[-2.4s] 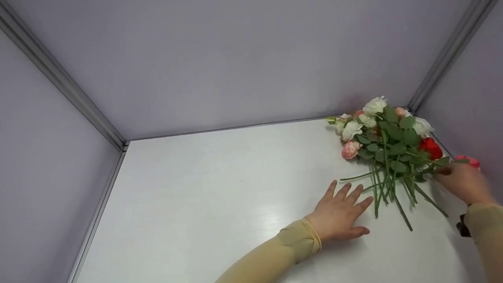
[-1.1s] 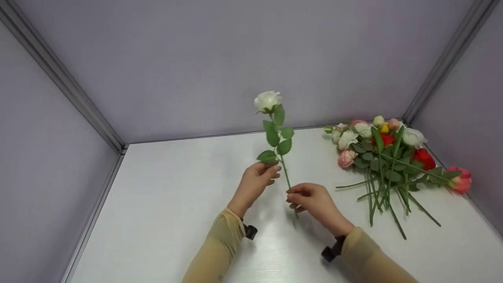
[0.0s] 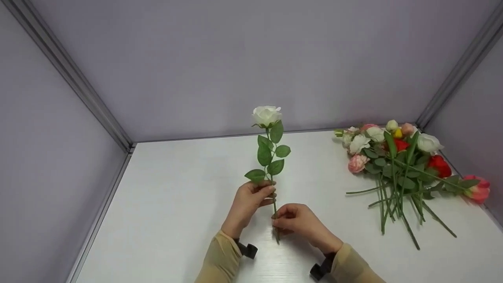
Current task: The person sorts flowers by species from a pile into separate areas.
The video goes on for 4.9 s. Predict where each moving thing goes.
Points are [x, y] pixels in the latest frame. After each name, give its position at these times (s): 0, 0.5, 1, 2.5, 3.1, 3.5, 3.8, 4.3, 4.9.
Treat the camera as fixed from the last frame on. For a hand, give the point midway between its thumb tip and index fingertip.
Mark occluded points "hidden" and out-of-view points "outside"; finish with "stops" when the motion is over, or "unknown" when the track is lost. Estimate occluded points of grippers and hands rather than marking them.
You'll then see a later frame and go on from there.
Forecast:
single white rose with leaves: [270, 171] [270, 170] [262, 169] [151, 183] stops
left hand: [274, 184] [274, 186] [264, 184] [150, 187] [231, 177] [309, 206] [344, 218] [370, 232] unknown
right hand: [273, 219] [274, 218] [274, 213] [264, 206] [330, 176] [389, 166] [405, 165] [411, 174] [408, 177]

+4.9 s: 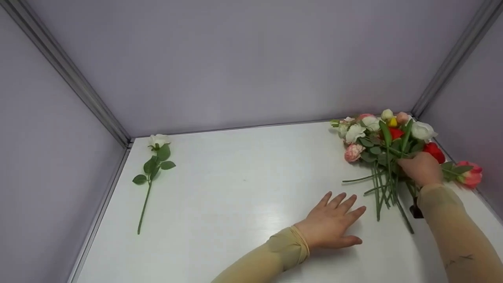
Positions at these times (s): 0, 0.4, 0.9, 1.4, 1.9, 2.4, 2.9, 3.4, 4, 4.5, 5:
pink tulip: [402, 153] [404, 153] [393, 143] [315, 154] [299, 157] [308, 166] [303, 169] [301, 170] [259, 169] [199, 170] [201, 170]
right hand: [402, 164] [403, 161] [387, 148] [313, 167] [296, 172] [307, 166] [302, 170] [300, 171] [282, 175] [235, 190] [241, 191]

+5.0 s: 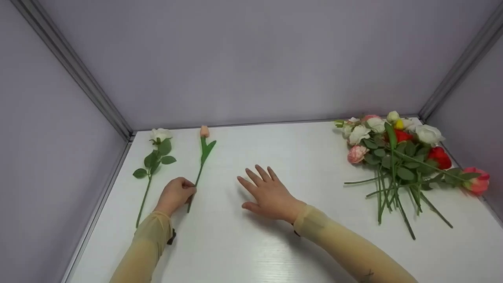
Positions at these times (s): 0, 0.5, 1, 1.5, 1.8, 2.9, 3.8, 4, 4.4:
cream white tulip: [393, 151] [393, 151] [393, 151] [393, 151] [393, 151] [367, 149] [301, 156] [304, 161] [304, 162]
left hand: [196, 187] [198, 179] [270, 190] [341, 227] [360, 239] [327, 214] [298, 204] [299, 207] [300, 210]
right hand: [240, 189] [255, 185] [332, 155] [398, 158] [393, 159] [363, 153] [300, 165] [302, 163] [304, 164]

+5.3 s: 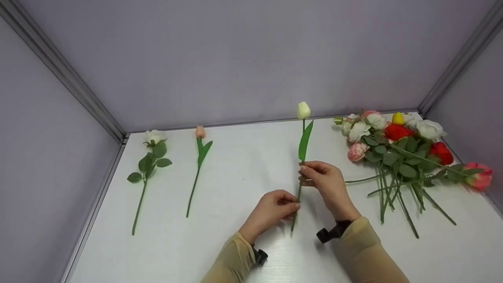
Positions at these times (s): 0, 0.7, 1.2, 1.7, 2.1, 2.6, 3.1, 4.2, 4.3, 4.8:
cream white tulip: [302, 165] [265, 165] [206, 163] [205, 169] stops
white multi-bloom flower stem with bud: [392, 145] [392, 145] [392, 145] [392, 145] [392, 145] [392, 145] [392, 145] [384, 143] [380, 142] [330, 158]
left hand: [299, 203] [257, 198] [198, 186] [199, 190] [206, 187] [280, 195] [357, 236] [365, 240] [363, 238] [325, 192]
right hand: [302, 165] [276, 173] [239, 189] unknown

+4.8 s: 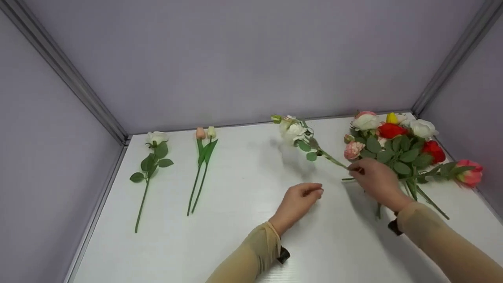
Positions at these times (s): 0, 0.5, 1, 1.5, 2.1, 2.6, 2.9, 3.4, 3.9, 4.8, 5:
white multi-bloom flower stem with bud: [326, 156] [281, 168] [277, 173] [267, 168] [267, 170] [267, 168] [268, 167] [268, 168] [267, 164] [283, 162] [283, 162]
left hand: [322, 188] [285, 173] [278, 175] [268, 172] [269, 175] [268, 175] [271, 175] [272, 176] [270, 169] [284, 166] [283, 166]
right hand: [348, 171] [291, 192] [279, 198] [271, 226] [270, 227] [272, 222] [272, 222] [273, 221] [287, 199] [296, 199] [299, 197]

